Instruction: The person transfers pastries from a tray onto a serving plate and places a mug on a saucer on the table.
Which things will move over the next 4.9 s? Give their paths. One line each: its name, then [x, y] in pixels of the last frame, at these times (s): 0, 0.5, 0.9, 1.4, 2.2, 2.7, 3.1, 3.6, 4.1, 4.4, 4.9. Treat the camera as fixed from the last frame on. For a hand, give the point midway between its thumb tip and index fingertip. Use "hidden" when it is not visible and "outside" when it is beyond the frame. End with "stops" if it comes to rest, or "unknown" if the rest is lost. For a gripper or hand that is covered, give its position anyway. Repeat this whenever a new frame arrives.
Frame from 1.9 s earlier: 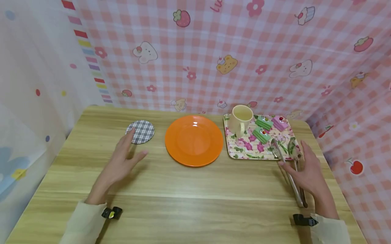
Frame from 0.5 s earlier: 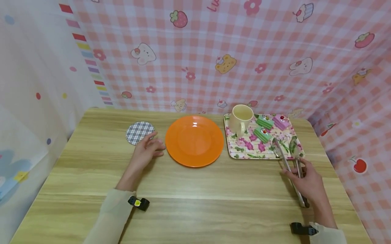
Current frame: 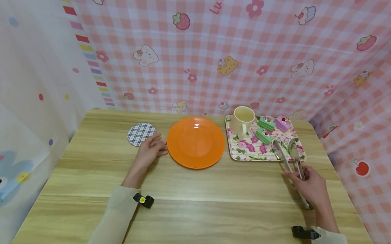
metal serving tongs: [295, 169] [299, 164] [301, 161] [293, 154] [283, 150] [280, 149] [277, 148] [273, 145] [280, 142] [280, 140] [278, 137]
green cake slice: [264, 136] [264, 136] [264, 136] [264, 136] [264, 136] [267, 135] [266, 135] [261, 133] [265, 126] [263, 124] [261, 118]
right hand: [286, 167] [292, 163] [294, 160] [288, 154] [278, 150] [276, 149] [272, 147] [273, 146] [277, 144] stops

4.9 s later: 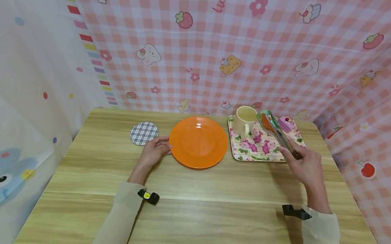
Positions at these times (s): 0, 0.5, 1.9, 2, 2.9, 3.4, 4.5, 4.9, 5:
metal serving tongs: [281, 137] [268, 137] [225, 145] [224, 145] [212, 145] [207, 143] [207, 143] [209, 140] [210, 139]
green cake slice: [264, 118] [252, 119] [210, 131] [208, 131] [196, 134] [193, 133] stops
right hand: [279, 142] [268, 143] [227, 149] [225, 149] [211, 147] [207, 145] [207, 145] [208, 143] [210, 143]

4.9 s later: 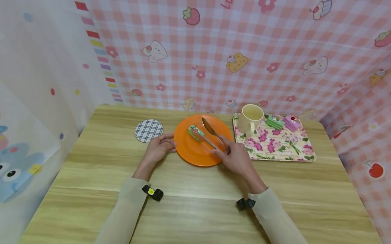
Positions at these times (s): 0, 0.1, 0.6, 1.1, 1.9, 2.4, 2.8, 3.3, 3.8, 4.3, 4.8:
metal serving tongs: [214, 138] [215, 137] [220, 135] [230, 130] [256, 125] [267, 123] [278, 122] [289, 125] [294, 131] [293, 135] [290, 138]
right hand: [213, 142] [215, 141] [220, 139] [230, 135] [254, 128] [265, 126] [276, 126] [288, 127] [292, 132] [290, 137] [287, 140]

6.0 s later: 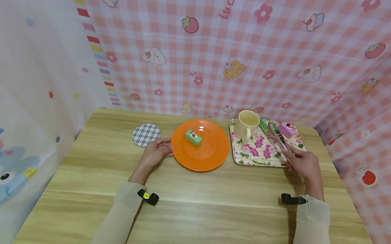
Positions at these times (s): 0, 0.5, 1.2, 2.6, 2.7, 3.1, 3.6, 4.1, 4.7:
metal serving tongs: [282, 140] [286, 136] [288, 130] [262, 128] [258, 129] [247, 133] [238, 137] [231, 140] [223, 145]
green cake slice: [267, 126] [271, 120] [274, 112] [243, 108] [240, 109] [227, 113] [218, 120] [212, 126] [206, 132]
right hand: [280, 145] [285, 143] [288, 138] [262, 135] [260, 135] [249, 138] [239, 142] [233, 145] [226, 149]

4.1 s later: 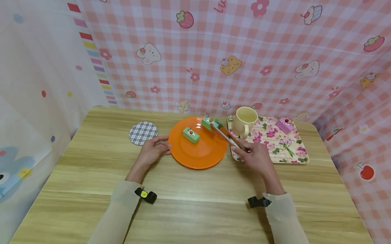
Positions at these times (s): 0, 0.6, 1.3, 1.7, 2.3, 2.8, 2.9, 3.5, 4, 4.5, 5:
metal serving tongs: [229, 138] [221, 142] [222, 142] [225, 140] [232, 134] [238, 129] [240, 128] [252, 126] [262, 124] [271, 125] [285, 126]
green cake slice: [210, 123] [204, 130] stops
right hand: [230, 142] [224, 147] [224, 147] [226, 146] [233, 139] [240, 136] [242, 135] [252, 132] [261, 130] [270, 130] [284, 130]

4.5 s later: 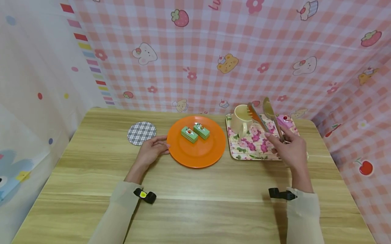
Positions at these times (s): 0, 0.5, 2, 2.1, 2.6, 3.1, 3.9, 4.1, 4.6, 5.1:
metal serving tongs: [269, 123] [283, 124] [296, 135] [295, 135] [295, 137] [293, 139] [291, 138] [292, 138] [292, 133] [289, 128]
pink cake slice: [284, 122] [284, 122] [284, 122] [284, 122] [284, 122] [280, 122] [276, 121] [276, 121] [278, 116] [273, 110]
right hand: [268, 128] [283, 128] [293, 137] [292, 138] [292, 138] [290, 141] [287, 140] [288, 141] [291, 138] [288, 134]

